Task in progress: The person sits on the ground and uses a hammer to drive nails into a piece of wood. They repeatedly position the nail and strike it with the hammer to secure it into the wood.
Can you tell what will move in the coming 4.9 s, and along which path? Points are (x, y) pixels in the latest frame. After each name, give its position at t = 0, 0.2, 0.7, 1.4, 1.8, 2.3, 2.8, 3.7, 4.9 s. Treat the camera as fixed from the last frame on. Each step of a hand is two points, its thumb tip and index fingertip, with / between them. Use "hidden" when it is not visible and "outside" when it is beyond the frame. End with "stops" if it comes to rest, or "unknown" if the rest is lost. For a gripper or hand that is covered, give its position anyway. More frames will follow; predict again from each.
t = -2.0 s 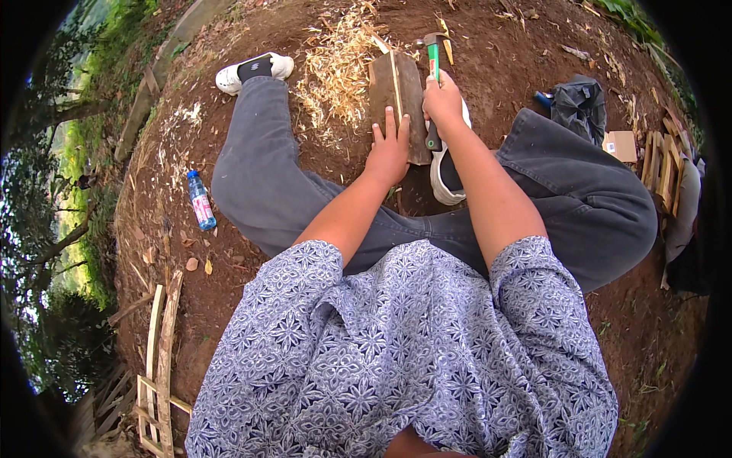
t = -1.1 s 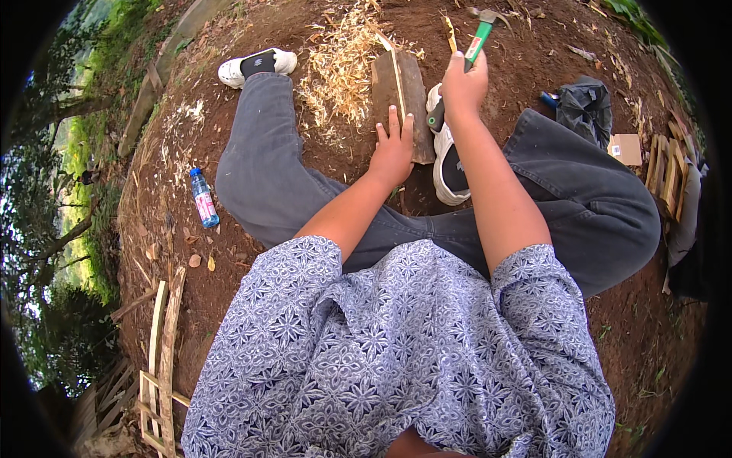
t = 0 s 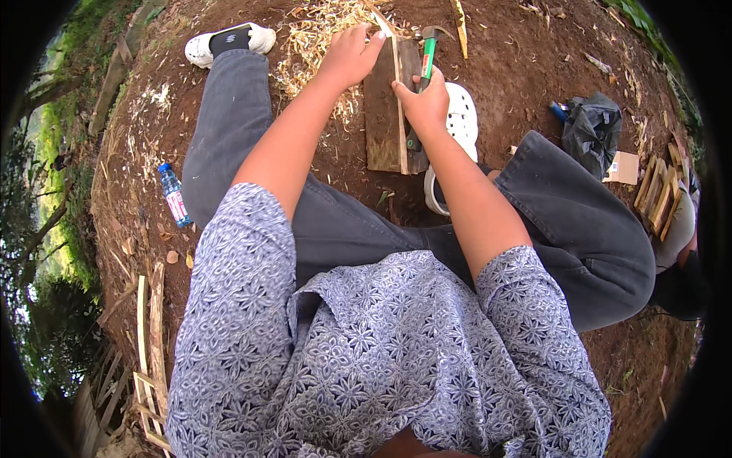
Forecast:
claw hammer with green and black handle: (426, 73) (428, 75) (428, 73) (429, 74) (429, 74) (428, 73) (490, 70) (513, 71) (437, 77)
left hand: (380, 40)/(368, 28) (397, 35)/(393, 38) (408, 52)/(391, 45) (412, 51)/(392, 45) (412, 53)/(391, 45) (413, 66)/(388, 39) (413, 64)/(387, 38) (412, 63)/(388, 42) (416, 73)/(387, 40)
right hand: (395, 86)/(426, 68) (396, 87)/(430, 70) (398, 88)/(428, 70) (399, 87)/(429, 69) (398, 87)/(429, 71) (398, 86)/(426, 69) (475, 70)/(483, 59) (497, 73)/(509, 54) (429, 87)/(444, 65)

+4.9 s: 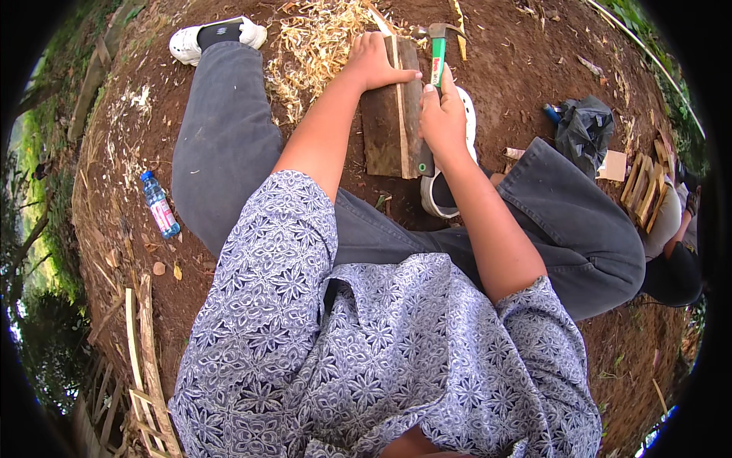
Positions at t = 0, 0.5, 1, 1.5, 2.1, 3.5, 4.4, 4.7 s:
claw hammer with green and black handle: (436, 80) (435, 86) (452, 81) (476, 82) (499, 86) (437, 88) (428, 101) (427, 101)
left hand: (410, 74)/(380, 39) (409, 72)/(379, 37) (405, 73)/(376, 40) (405, 73)/(376, 40) (405, 72)/(376, 40) (410, 64)/(387, 35) (408, 62)/(398, 32) (406, 61)/(385, 36)
right hand: (429, 90)/(442, 67) (447, 91)/(466, 68) (446, 87)/(468, 65) (465, 87)/(482, 69) (480, 88)/(505, 73) (421, 102)/(449, 77) (401, 122)/(439, 89) (401, 123)/(440, 90)

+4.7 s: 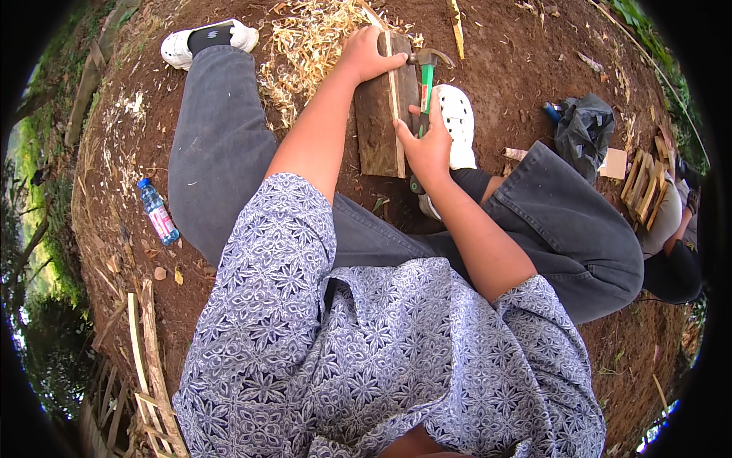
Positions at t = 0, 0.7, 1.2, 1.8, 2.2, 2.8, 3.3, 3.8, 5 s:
claw hammer with green and black handle: (424, 102) (425, 101) (495, 80) (467, 72) (464, 76) (481, 77) (431, 83) (445, 81) (434, 70)
right hand: (398, 125)/(437, 90) (398, 125)/(436, 90) (470, 84)/(494, 65) (458, 81)/(477, 60) (453, 84)/(472, 64) (469, 84)/(495, 69) (434, 89)/(451, 66) (436, 90)/(455, 68) (423, 92)/(439, 58)

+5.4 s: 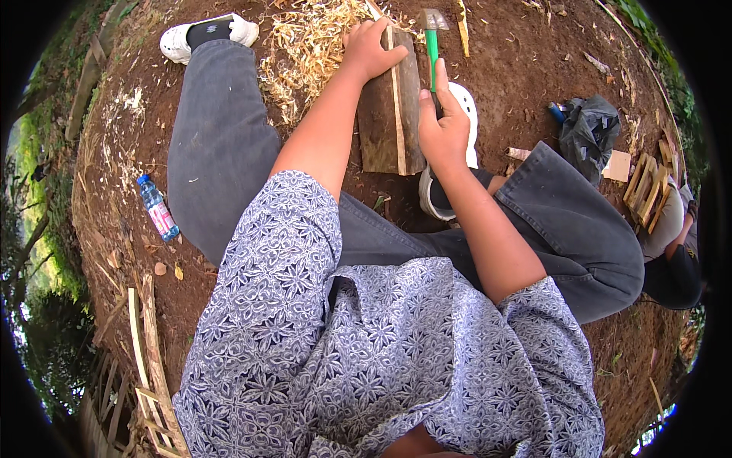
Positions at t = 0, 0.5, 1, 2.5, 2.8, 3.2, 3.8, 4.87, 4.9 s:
claw hammer with green and black handle: (433, 69) (429, 77) (449, 72) (495, 71) (511, 69) (499, 72) (472, 68) (431, 57) (426, 60)
right hand: (426, 94)/(442, 60) (425, 98)/(435, 74) (449, 86)/(457, 64) (469, 78)/(489, 57) (484, 74)/(501, 55) (468, 76)/(488, 59) (460, 73)/(479, 55) (421, 82)/(437, 46) (419, 85)/(434, 50)

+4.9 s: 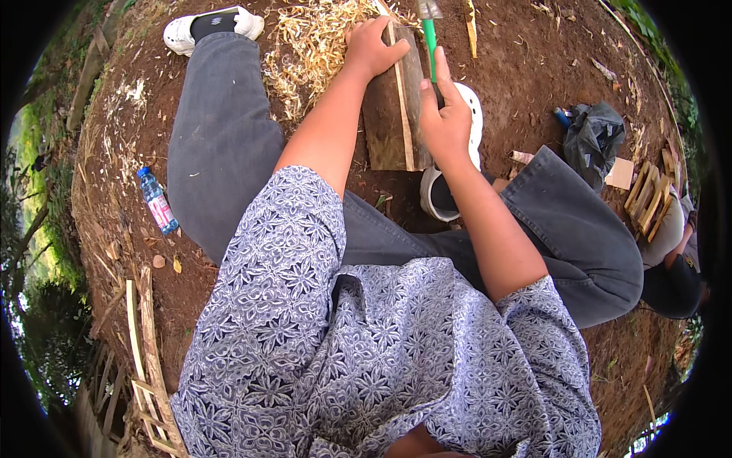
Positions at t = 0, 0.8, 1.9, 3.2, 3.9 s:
claw hammer with green and black handle: (432, 60) (441, 73) (463, 60) (424, 49) (429, 52)
left hand: (404, 44)/(391, 21) (404, 44)/(388, 18) (395, 40)/(384, 19) (400, 45)/(376, 29) (404, 42)/(385, 30)
right hand: (425, 85)/(442, 50) (438, 81)/(454, 59) (448, 63)/(461, 49) (392, 63)/(416, 63) (398, 63)/(419, 60)

